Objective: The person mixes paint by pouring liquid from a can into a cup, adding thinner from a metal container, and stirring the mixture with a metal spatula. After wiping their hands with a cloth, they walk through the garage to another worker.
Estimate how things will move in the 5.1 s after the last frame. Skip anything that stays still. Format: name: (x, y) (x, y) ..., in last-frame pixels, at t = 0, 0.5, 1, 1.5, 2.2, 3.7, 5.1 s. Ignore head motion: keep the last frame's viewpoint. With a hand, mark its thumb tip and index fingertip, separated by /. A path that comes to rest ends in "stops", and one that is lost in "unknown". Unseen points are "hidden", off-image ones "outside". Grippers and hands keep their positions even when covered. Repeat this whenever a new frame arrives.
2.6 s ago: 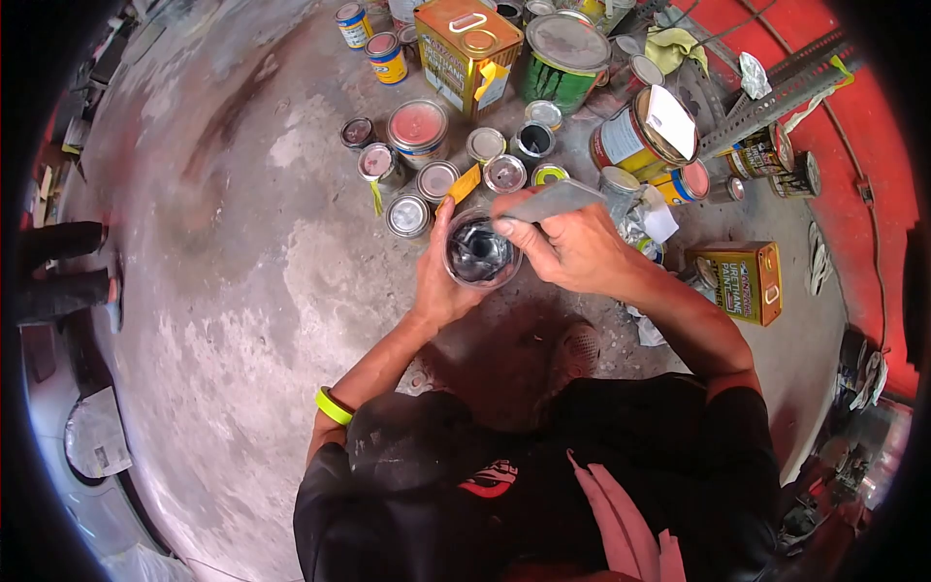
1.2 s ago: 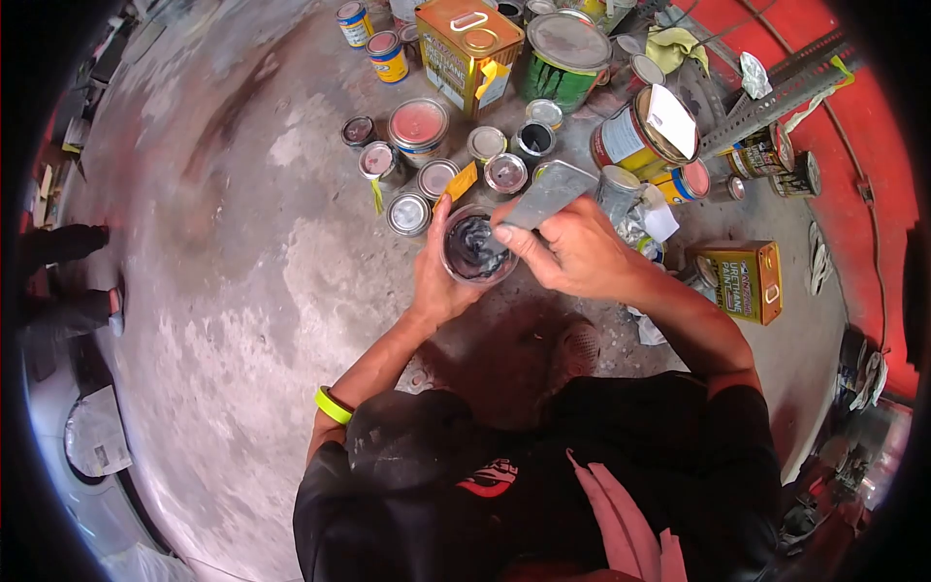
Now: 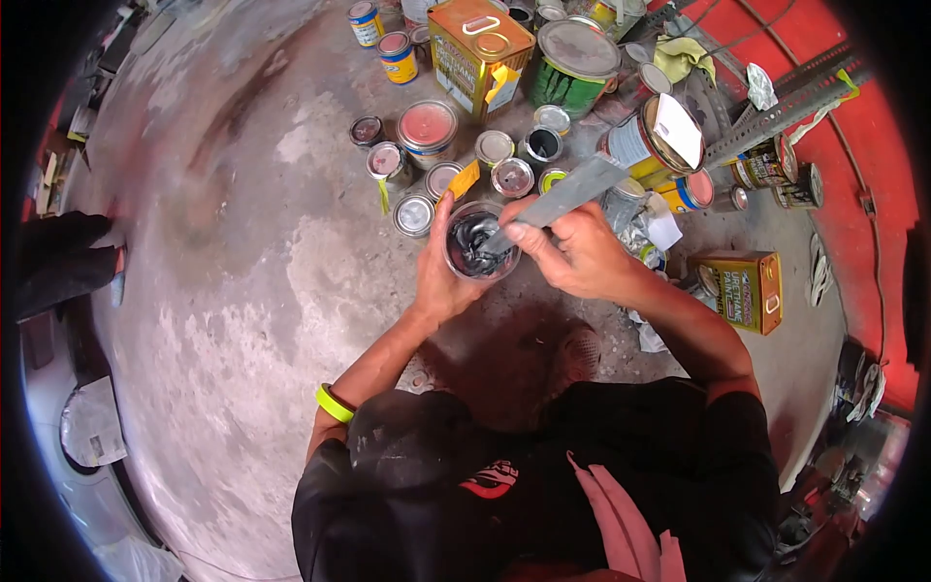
clear plastic cup of dark paint: (482, 242) (468, 232) (456, 233) (394, 229) (457, 202) (498, 248) (505, 253)
long metal spatula: (550, 207) (616, 156) (559, 158) (400, 171) (496, 126) (552, 219) (577, 209)
strip of yellow tape: (464, 179) (445, 177) (427, 167) (347, 190) (425, 153) (491, 186) (494, 195)
left hand: (509, 262)/(447, 188) (493, 251)/(427, 180) (486, 252)/(410, 173) (417, 238)/(332, 206) (485, 222)/(416, 161) (524, 270)/(469, 189) (522, 276)/(475, 195)
right hand: (513, 225)/(507, 213) (671, 116)/(642, 113) (553, 142)/(535, 138) (383, 206)/(376, 206) (475, 157)/(460, 155) (521, 237)/(515, 221) (544, 227)/(530, 211)

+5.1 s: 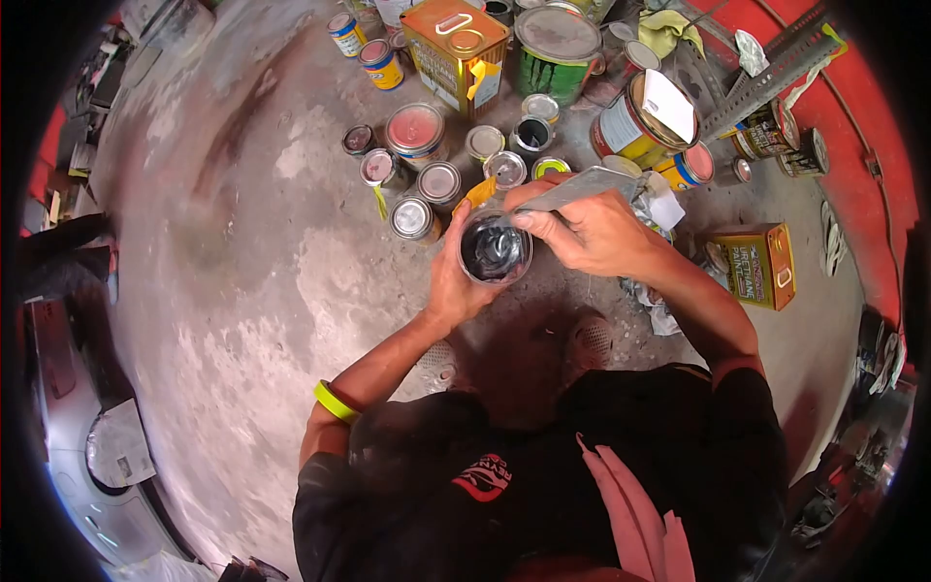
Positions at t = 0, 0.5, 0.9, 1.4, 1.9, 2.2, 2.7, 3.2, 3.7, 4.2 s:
long metal spatula: (553, 196) (553, 204) (551, 219) (531, 214) (533, 212) (525, 214) (529, 220) (534, 195) (535, 192) (534, 207)
right hand: (519, 219)/(507, 204) (518, 222)/(515, 207) (508, 231)/(506, 218) (504, 233)/(498, 219) (508, 227)/(503, 214) (502, 238)/(499, 225) (503, 237)/(497, 222) (508, 216)/(501, 203) (509, 221)/(506, 208) (504, 233)/(497, 215)

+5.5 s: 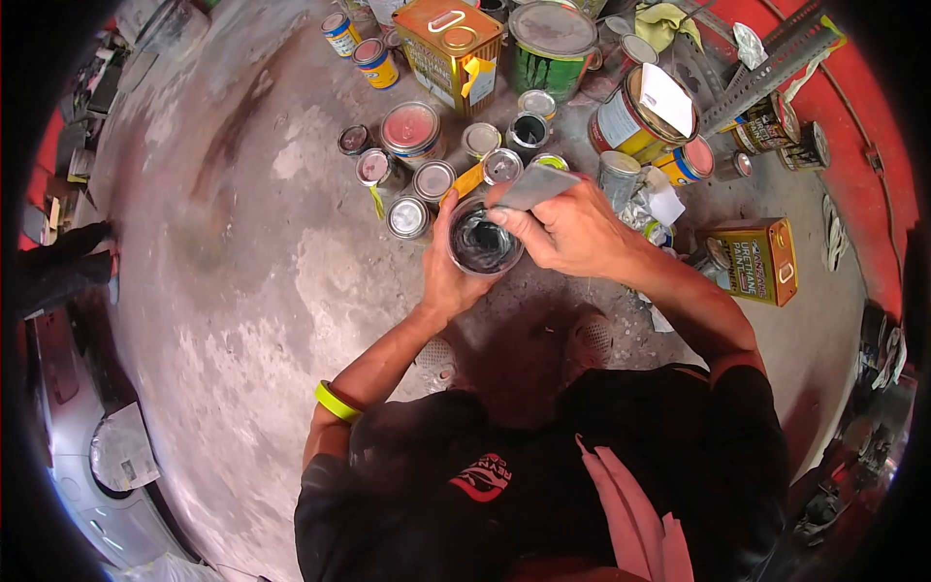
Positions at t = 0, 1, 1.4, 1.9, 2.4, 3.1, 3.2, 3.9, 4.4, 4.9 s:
clear plastic cup of dark paint: (484, 239) (480, 237) (484, 237) (481, 233) (483, 234) (480, 230) (481, 231) (458, 224) (455, 227) (466, 232)
long metal spatula: (521, 195) (522, 202) (529, 181) (523, 191) (525, 186) (527, 182) (530, 178) (597, 122) (642, 100) (565, 173)
strip of yellow tape: (468, 180) (465, 179) (465, 179) (463, 178) (462, 177) (459, 175) (460, 176) (442, 176) (440, 182) (451, 181)
left hand: (510, 256)/(448, 184) (511, 257)/(446, 185) (508, 256)/(444, 186) (510, 255)/(445, 183) (509, 253)/(443, 183) (508, 251)/(441, 182) (507, 250)/(440, 182) (488, 238)/(423, 180) (484, 245)/(426, 187) (491, 248)/(436, 187)
right hand: (494, 220)/(493, 205) (493, 230)/(491, 218) (498, 211)/(503, 200) (496, 220)/(498, 209) (496, 211)/(499, 197) (498, 214)/(501, 205) (498, 207)/(503, 195) (628, 87)/(608, 91) (729, 66)/(688, 54) (536, 171)/(527, 166)

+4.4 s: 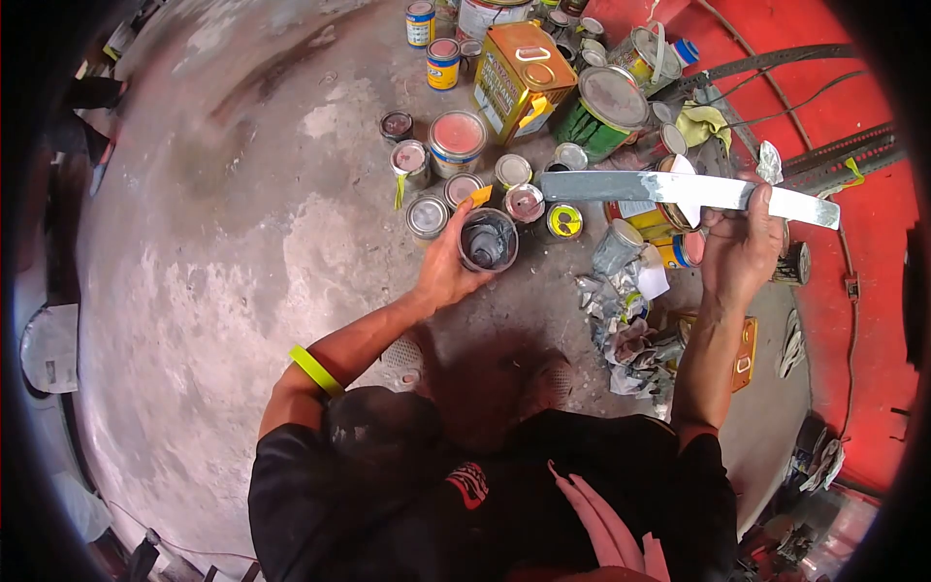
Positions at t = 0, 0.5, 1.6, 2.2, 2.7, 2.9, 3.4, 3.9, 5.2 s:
clear plastic cup of dark paint: (487, 240) (496, 248) (526, 283) (532, 260) (534, 245) stops
long metal spatula: (687, 189) (616, 225) (584, 246) (569, 219) (566, 206) (570, 204) (565, 198) stops
strip of yellow tape: (480, 195) (493, 198) (532, 240) (534, 211) (515, 216) (497, 217) (508, 244) (539, 233) (643, 406)
left hand: (498, 266)/(466, 194) (505, 271)/(477, 197) (523, 305)/(520, 241) (531, 277)/(515, 213) (523, 286)/(494, 220) (505, 285)/(478, 224) (503, 260)/(490, 233) (468, 211)/(494, 198) (471, 265)/(473, 242)
right hand: (766, 188)/(739, 169) (598, 216)/(588, 209) (550, 256)/(547, 253) (552, 234)/(550, 227) (547, 230)/(549, 213) (548, 224)/(549, 209) (553, 224)/(554, 213) (537, 246)/(531, 243) (654, 363)/(630, 355)

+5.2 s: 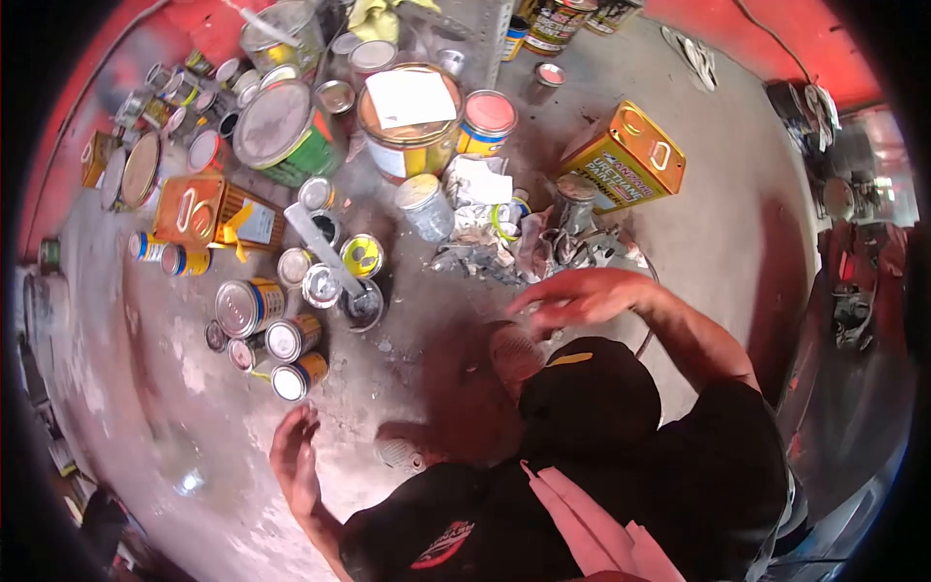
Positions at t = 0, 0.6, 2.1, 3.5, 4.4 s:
left hand: (308, 445)/(301, 412) (431, 571)/(355, 576) outside outside outside
right hand: (532, 320)/(514, 317) (454, 391)/(445, 391) unknown

